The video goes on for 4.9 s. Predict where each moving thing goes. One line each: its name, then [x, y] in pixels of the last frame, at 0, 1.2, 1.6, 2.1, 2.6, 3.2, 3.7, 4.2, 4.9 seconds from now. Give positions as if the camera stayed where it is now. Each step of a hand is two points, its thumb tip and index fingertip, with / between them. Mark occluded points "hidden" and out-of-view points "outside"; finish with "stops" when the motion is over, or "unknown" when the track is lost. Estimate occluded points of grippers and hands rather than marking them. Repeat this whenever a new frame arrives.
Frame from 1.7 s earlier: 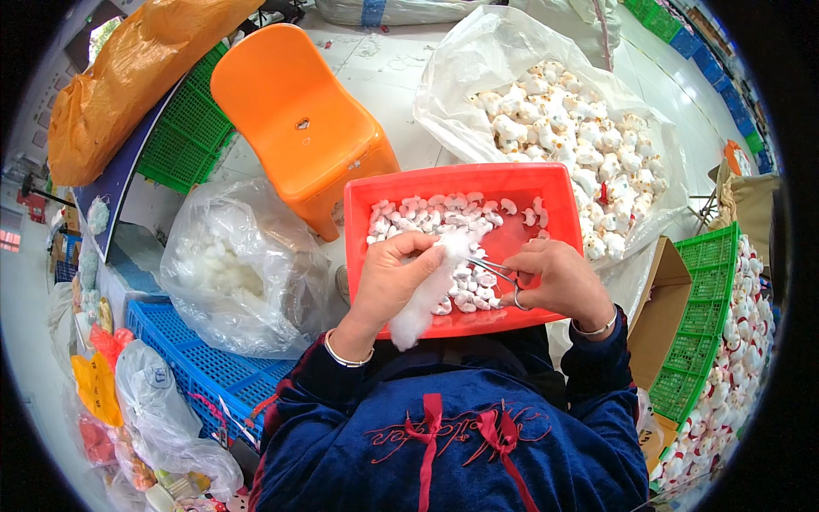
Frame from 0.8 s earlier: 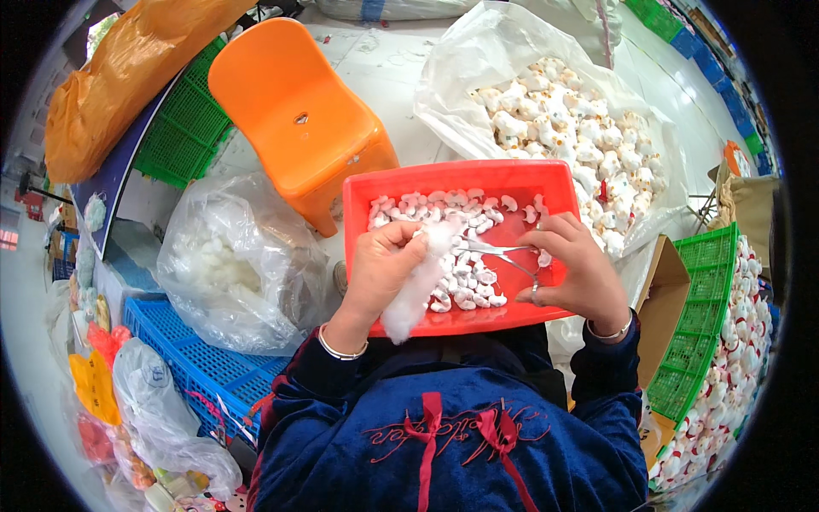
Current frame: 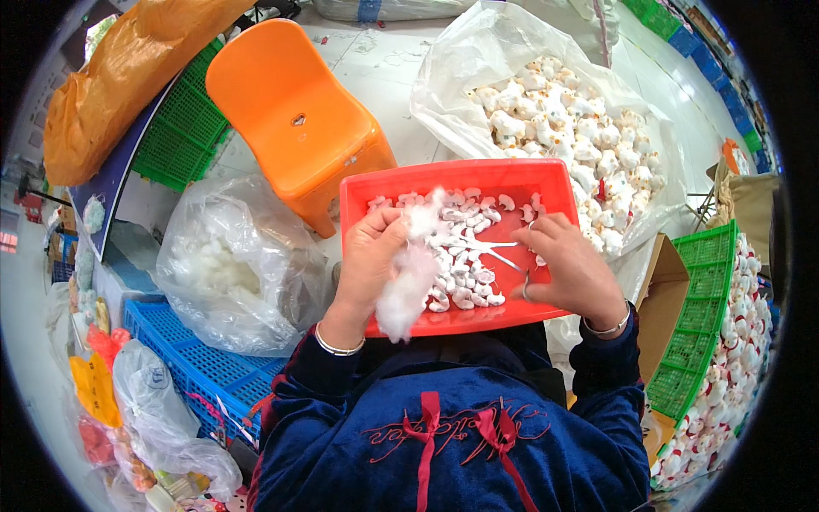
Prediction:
metal forceps: [490, 248] [484, 255] [487, 250] [490, 250] [478, 255] [485, 256] [483, 255] [467, 257] [465, 275]
wad of white stuffing: [406, 289] [411, 303] [412, 306] [406, 302] [406, 309] [414, 308] [413, 311] [406, 307] [406, 305]
small white fabric piece: [406, 220] [425, 239] [428, 239] [415, 243] [425, 249] [429, 245] [428, 238] [412, 246] [414, 230]
left hand: [406, 225]/[416, 224] [429, 243]/[430, 247] [430, 241]/[433, 245] [424, 249]/[428, 243] [430, 256]/[432, 244] [428, 247]/[434, 250] [424, 241]/[430, 241] [416, 248]/[419, 240] [401, 228]/[409, 228]
right hand: [521, 287]/[514, 238] [517, 285]/[510, 246] [525, 278]/[519, 241] [523, 280]/[516, 230] [518, 285]/[514, 256] [525, 282]/[518, 246] [516, 280]/[510, 255] [506, 284]/[498, 244] [500, 309]/[492, 253]

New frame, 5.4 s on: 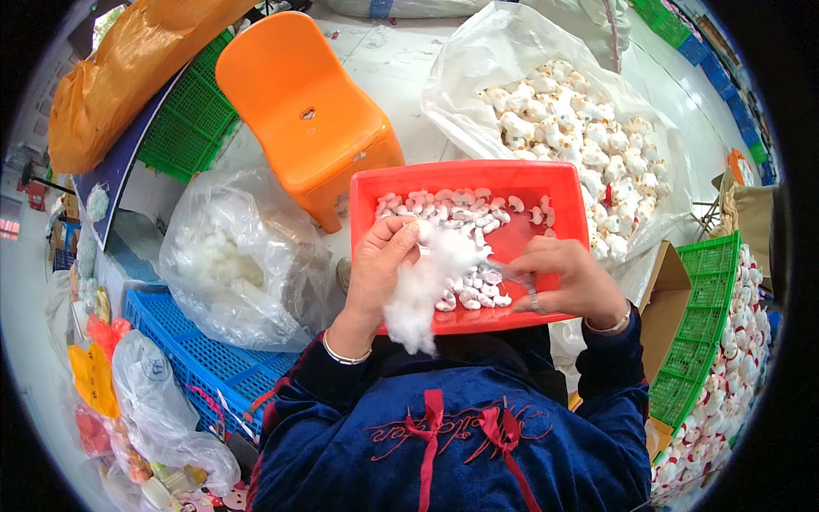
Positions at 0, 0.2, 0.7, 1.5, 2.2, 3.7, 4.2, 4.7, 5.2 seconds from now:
metal forceps: [502, 268] [494, 253] [478, 265] [495, 278] [472, 281] [485, 253] [491, 258] [493, 260] [486, 260]
wad of white stuffing: [417, 292] [418, 307] [422, 312] [432, 335] [426, 307] [423, 311] [426, 314] [414, 313] [417, 311]
small white fabric piece: [418, 227] [432, 231] [435, 251] [477, 279] [429, 224] [433, 235] [440, 241] [440, 246] [442, 251]
left hand: [410, 229]/[419, 225] [425, 234]/[433, 227] [440, 256]/[447, 248] [474, 284]/[479, 282] [418, 225]/[428, 218] [422, 234]/[433, 234] [432, 240]/[442, 235] [436, 249]/[446, 243] [442, 252]/[446, 253]
right hand: [519, 312]/[510, 279] [523, 286]/[522, 256] [512, 293]/[506, 266] [491, 289]/[492, 267] [503, 312]/[498, 288] [518, 282]/[512, 254] [523, 290]/[518, 262] [525, 290]/[522, 263] [520, 285]/[515, 258]

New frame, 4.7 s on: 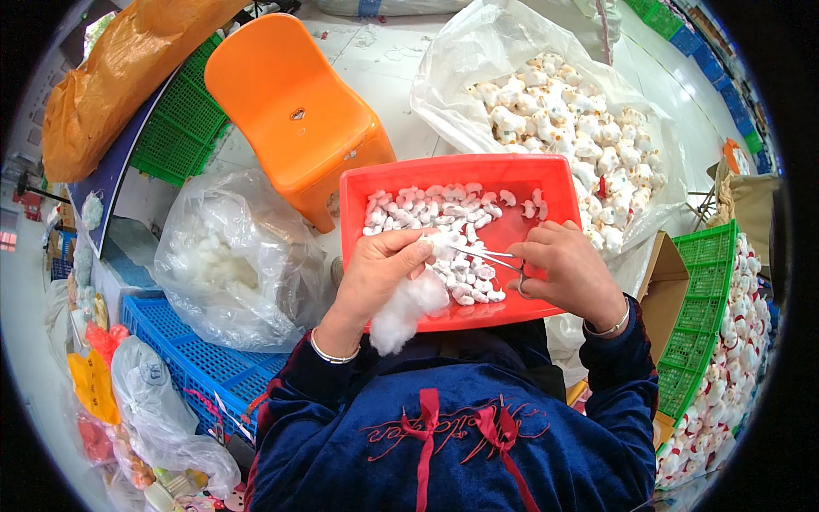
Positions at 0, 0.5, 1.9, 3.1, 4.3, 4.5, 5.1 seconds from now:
metal forceps: [485, 255] [478, 255] [470, 247] [467, 249] [466, 256] [473, 254] [466, 278]
left hand: [427, 245]/[437, 239] [434, 248]/[438, 249] [413, 238]/[422, 238] [414, 241]/[421, 238] [418, 245]/[424, 237] [409, 239]/[415, 232] [425, 247]/[432, 237]
right hand: [519, 285]/[515, 257] [513, 280]/[508, 252] [510, 273]/[498, 227] [513, 274]/[497, 230] [505, 287]/[499, 257] [507, 290]/[504, 251] [477, 321]/[481, 304]

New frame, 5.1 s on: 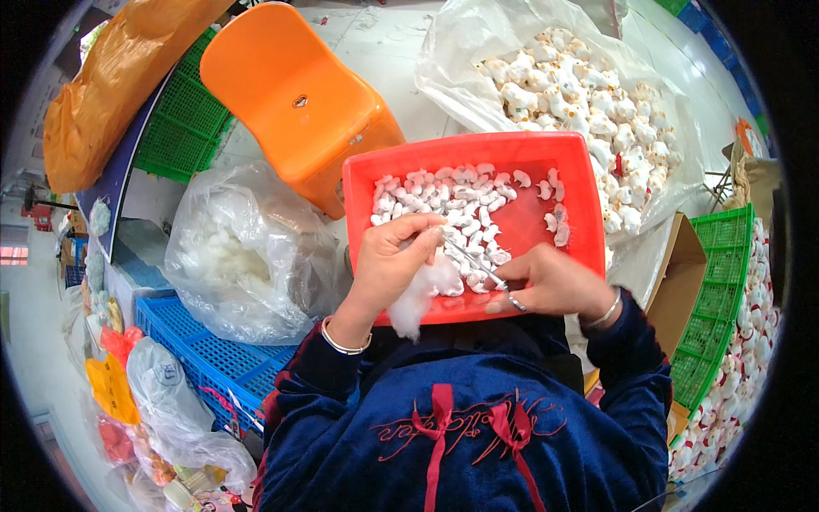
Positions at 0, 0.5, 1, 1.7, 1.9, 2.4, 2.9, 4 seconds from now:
metal forceps: [480, 265] [453, 244] [454, 232] [477, 232] [476, 236] [493, 229] [477, 237] [495, 216]
wad of white stuffing: [420, 294] [427, 276] [416, 274] [401, 288] [415, 285] [406, 283] [413, 288] [416, 312]
small white fabric piece: [445, 230] [424, 201] [408, 205] [426, 211] [433, 223] [424, 223] [432, 230] [466, 247]
left hand: [436, 234]/[443, 223] [425, 215]/[423, 197] [411, 215]/[407, 213] [417, 219]/[425, 209] [425, 224]/[433, 213] [412, 221]/[417, 215] [425, 225]/[431, 216] [456, 261]/[467, 257]
right hand: [492, 311]/[497, 293] [451, 290]/[465, 265] [480, 278]/[487, 231] [501, 268]/[504, 240] [511, 269]/[510, 239] [525, 275]/[526, 235] [511, 269]/[515, 246] [479, 260]/[479, 238]

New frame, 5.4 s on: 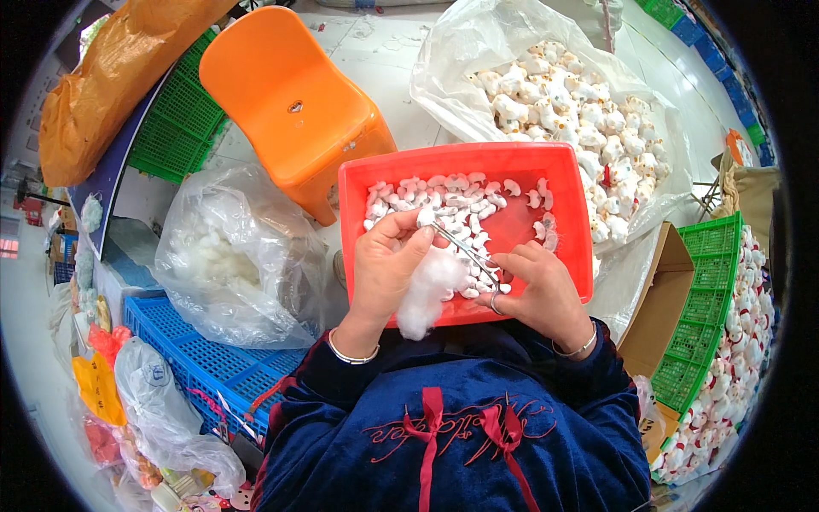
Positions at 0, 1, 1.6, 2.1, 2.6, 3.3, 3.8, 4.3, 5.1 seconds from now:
metal forceps: [468, 255] [501, 273] [491, 220] [523, 205] [561, 211] [522, 263] [513, 263] [493, 255] [475, 252]
wad of white stuffing: [427, 291] [417, 287] [422, 310] [409, 301] [369, 268] [386, 277] [428, 305] [421, 299] [423, 296]
small white fabric piece: [426, 216] [418, 215] [456, 249] [446, 237] hidden hidden hidden hidden hidden
small white fabric piece: hidden hidden hidden hidden hidden [484, 265] [463, 259] [437, 235] [431, 227]
left hand: [428, 233]/[431, 215] [415, 225]/[420, 211] [459, 260]/[463, 248] [437, 249]/[441, 231] [359, 207]/[368, 203] [386, 217]/[397, 217] [458, 266]/[460, 259] [433, 240]/[439, 238] [431, 236]/[435, 238]
right hand: [486, 297]/[495, 265] [482, 295]/[501, 281] [462, 253]/[464, 238] [502, 244]/[511, 237] [597, 237]/[594, 219] [569, 272]/[566, 262] [569, 274]/[559, 251] [521, 292]/[532, 273] [498, 298]/[506, 273]

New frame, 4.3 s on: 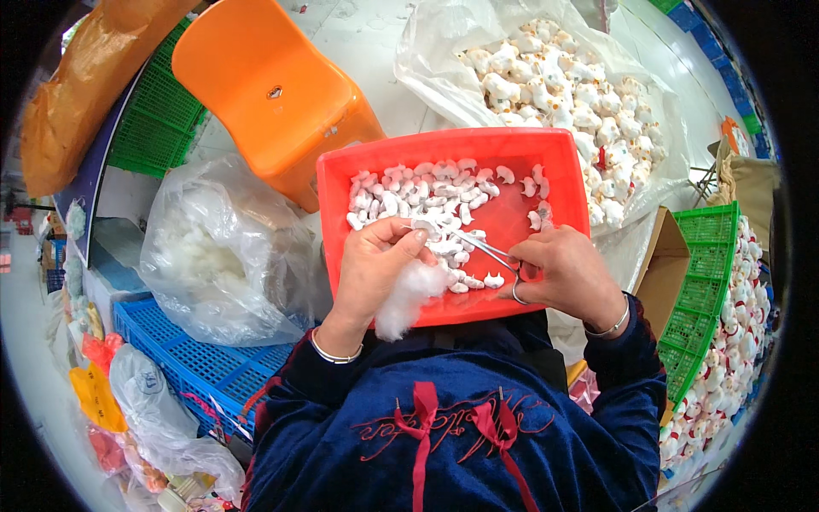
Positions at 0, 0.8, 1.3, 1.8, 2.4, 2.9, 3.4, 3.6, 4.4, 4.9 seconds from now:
metal forceps: [485, 248] [466, 245] [465, 243] [465, 244] [468, 245] [486, 247] [482, 251] [480, 252] [474, 261] [476, 264]
small white fabric piece: [425, 228] [418, 220] [421, 223] [419, 225] [421, 234] [416, 230] [427, 231] [423, 230] [431, 245] [434, 252]
left hand: [420, 234]/[427, 231] [417, 229]/[422, 231] [423, 234]/[424, 237] [421, 235]/[422, 234] [423, 234]/[425, 241] [406, 223]/[412, 231] [420, 235]/[424, 248] [420, 235]/[423, 240] [421, 239]/[423, 232] [416, 246]/[424, 240]
right hand: [515, 288]/[527, 268] [490, 294]/[498, 267] [486, 291]/[496, 263] [485, 291]/[493, 263] [491, 285]/[497, 230] [509, 287]/[510, 256] [501, 296]/[502, 264] [499, 297]/[502, 265] [497, 311]/[499, 273] [498, 320]/[489, 269]

